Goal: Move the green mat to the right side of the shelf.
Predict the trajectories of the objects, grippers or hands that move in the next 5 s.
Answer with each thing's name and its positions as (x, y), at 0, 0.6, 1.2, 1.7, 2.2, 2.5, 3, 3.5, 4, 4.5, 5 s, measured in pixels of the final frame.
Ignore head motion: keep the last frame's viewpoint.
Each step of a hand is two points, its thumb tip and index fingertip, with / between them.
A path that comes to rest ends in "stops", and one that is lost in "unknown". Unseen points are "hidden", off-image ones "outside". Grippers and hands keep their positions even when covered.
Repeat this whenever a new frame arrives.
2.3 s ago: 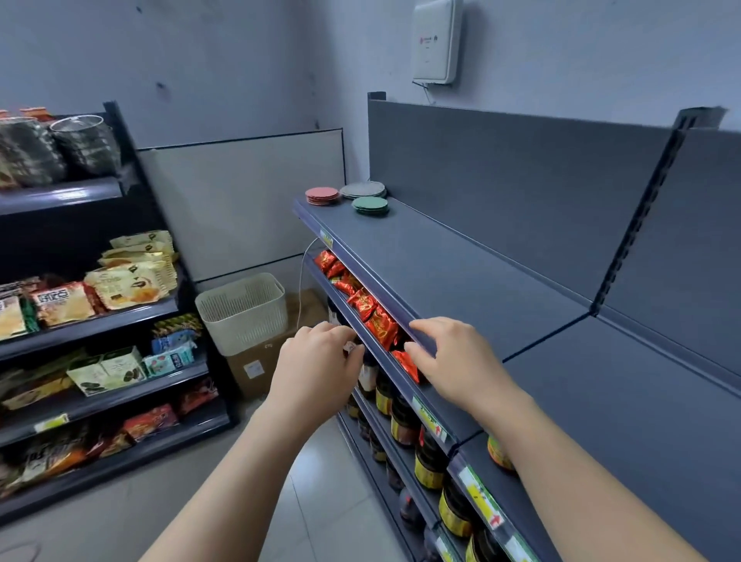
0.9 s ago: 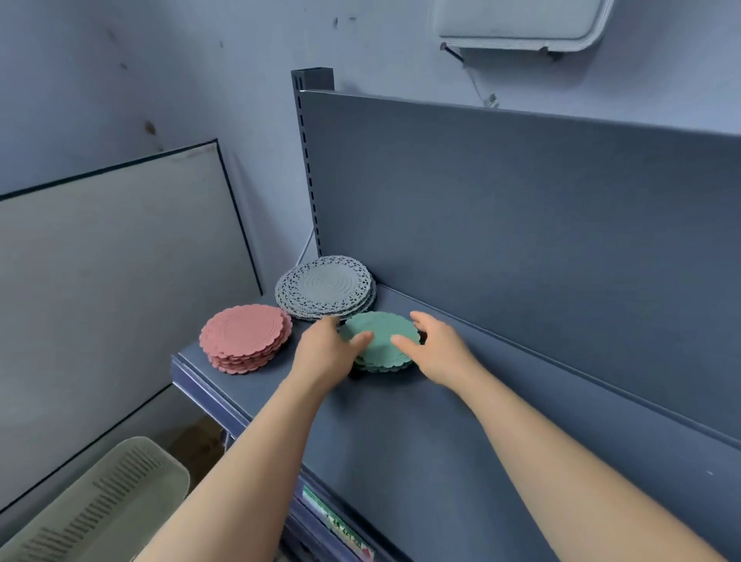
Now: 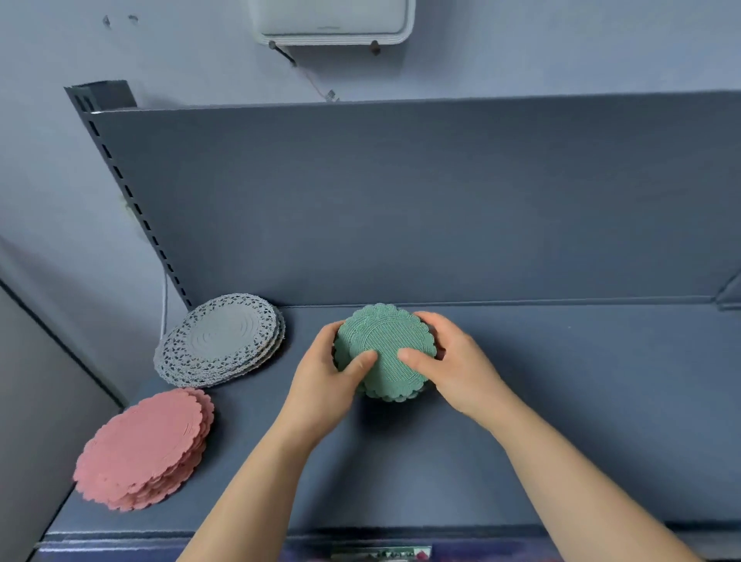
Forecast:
stack of green scalloped mats: (384, 351) outside outside outside outside outside outside outside outside outside outside
left hand: (374, 352)/(363, 325) outside outside outside outside outside outside outside outside outside outside
right hand: (398, 354)/(402, 318) outside outside outside outside outside outside outside outside outside outside

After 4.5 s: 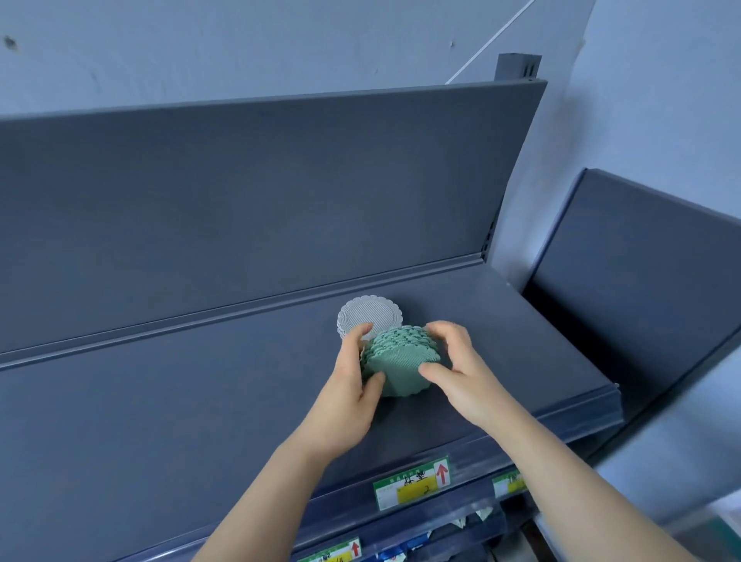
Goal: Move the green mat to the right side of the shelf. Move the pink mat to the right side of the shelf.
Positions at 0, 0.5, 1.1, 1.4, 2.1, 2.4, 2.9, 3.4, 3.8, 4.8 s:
stack of green scalloped mats: (401, 360) (403, 360) (397, 367) (392, 382) stops
left hand: (379, 371)/(378, 327) (381, 380)/(374, 335) (376, 372)/(368, 351) (373, 382)/(366, 384) (323, 364)/(319, 355) (142, 440)/(144, 435) outside unknown
right hand: (421, 364)/(421, 326) (418, 363)/(420, 334) (412, 358)/(411, 327) (405, 371)/(406, 356) (363, 340)/(360, 329) (175, 399)/(168, 375) outside unknown

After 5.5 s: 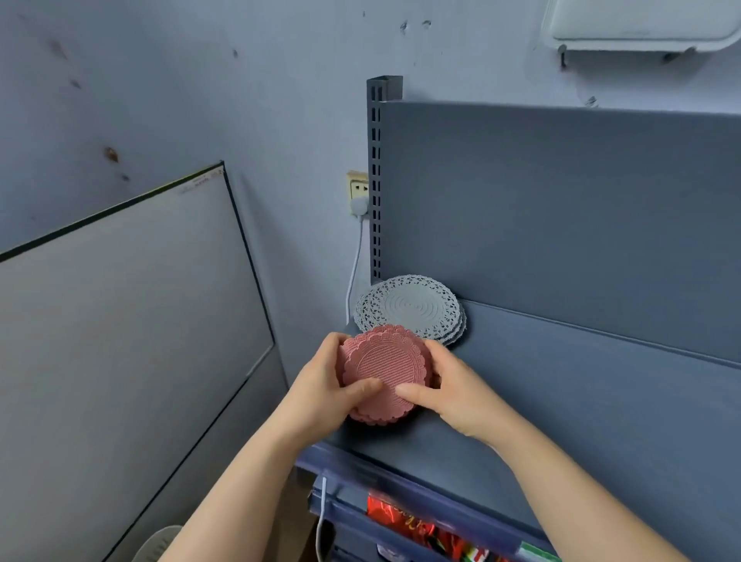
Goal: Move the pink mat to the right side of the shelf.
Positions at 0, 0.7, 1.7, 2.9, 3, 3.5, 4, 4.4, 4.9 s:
stack of pink scalloped mats: (384, 373) outside hidden hidden hidden hidden hidden hidden hidden
left hand: (380, 380)/(364, 351) outside unknown
right hand: (393, 388)/(397, 342) outside unknown

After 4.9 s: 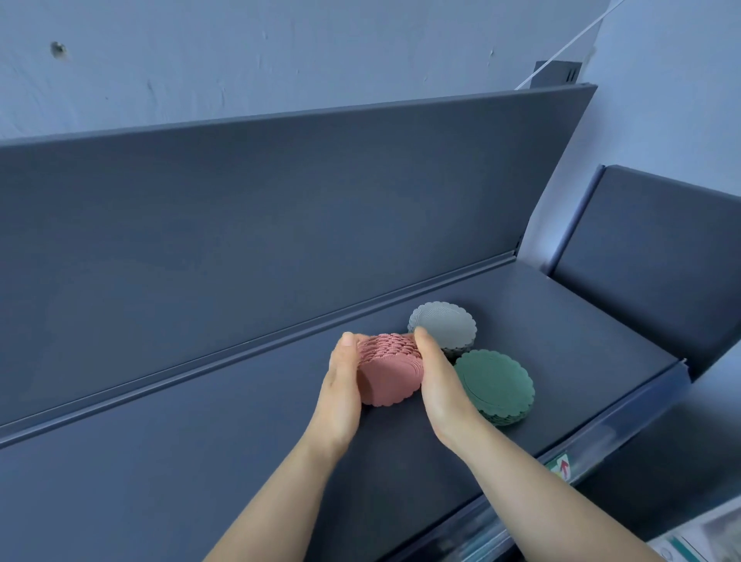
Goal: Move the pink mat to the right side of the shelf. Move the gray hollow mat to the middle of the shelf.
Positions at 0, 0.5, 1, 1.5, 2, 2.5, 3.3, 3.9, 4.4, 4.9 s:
stack of pink scalloped mats: (388, 369) (382, 364) (385, 365) (462, 314) (518, 327) (506, 331) (522, 324) stops
left hand: (360, 336)/(384, 346) (373, 376)/(367, 345) (372, 373)/(365, 343) (453, 326)/(428, 298) (467, 357)/(433, 326) (464, 360)/(427, 329) (425, 363)/(403, 339) outside unknown
right hand: (403, 334)/(388, 347) (406, 374)/(396, 328) (406, 368)/(406, 328) (478, 304)/(469, 281) (539, 319)/(527, 307) (526, 319)/(518, 299) (466, 324)/(456, 323) outside unknown

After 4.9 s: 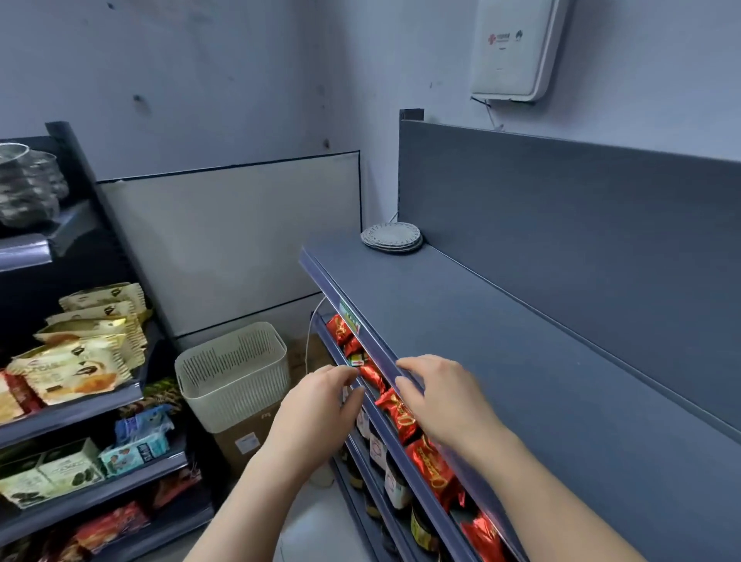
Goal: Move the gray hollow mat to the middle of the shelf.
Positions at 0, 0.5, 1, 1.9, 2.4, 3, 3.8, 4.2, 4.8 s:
stack of large gray lace-edged mats: (391, 236) (391, 236) (389, 235) (389, 247) (388, 250) (411, 252) outside hidden hidden
left hand: (364, 381)/(363, 364) (333, 258)/(337, 251) (370, 229)/(358, 232) (377, 233)/(375, 228) (373, 233)/(381, 223) (394, 233)/(402, 217) outside unknown
right hand: (400, 373)/(393, 360) (367, 264)/(372, 261) (392, 232)/(409, 230) (390, 238)/(414, 224) (387, 242)/(413, 229) (405, 248)/(424, 236) outside unknown

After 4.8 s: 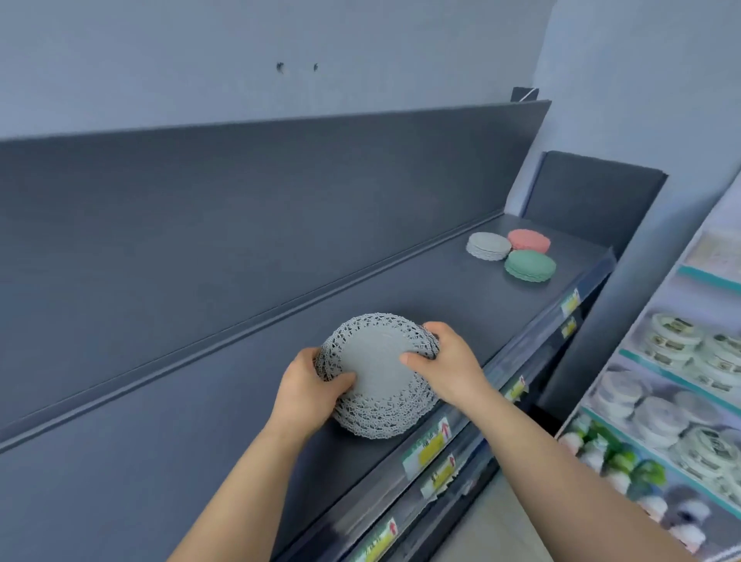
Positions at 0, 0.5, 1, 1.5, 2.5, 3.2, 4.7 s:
stack of large gray lace-edged mats: (379, 374) (370, 357) (360, 325) (353, 317) (357, 330) (356, 333) (356, 357)
left hand: (352, 373)/(334, 356) (355, 365)/(329, 353) (352, 345)/(319, 319) (335, 327)/(319, 317) (328, 355)/(316, 335) (327, 357)/(312, 330) (324, 366)/(325, 368)
right hand: (403, 352)/(417, 326) (382, 333)/(380, 302) (376, 330)/(372, 295) (368, 315)/(359, 297) (374, 325)/(365, 300) (376, 325)/(365, 307) (373, 337)/(379, 330)

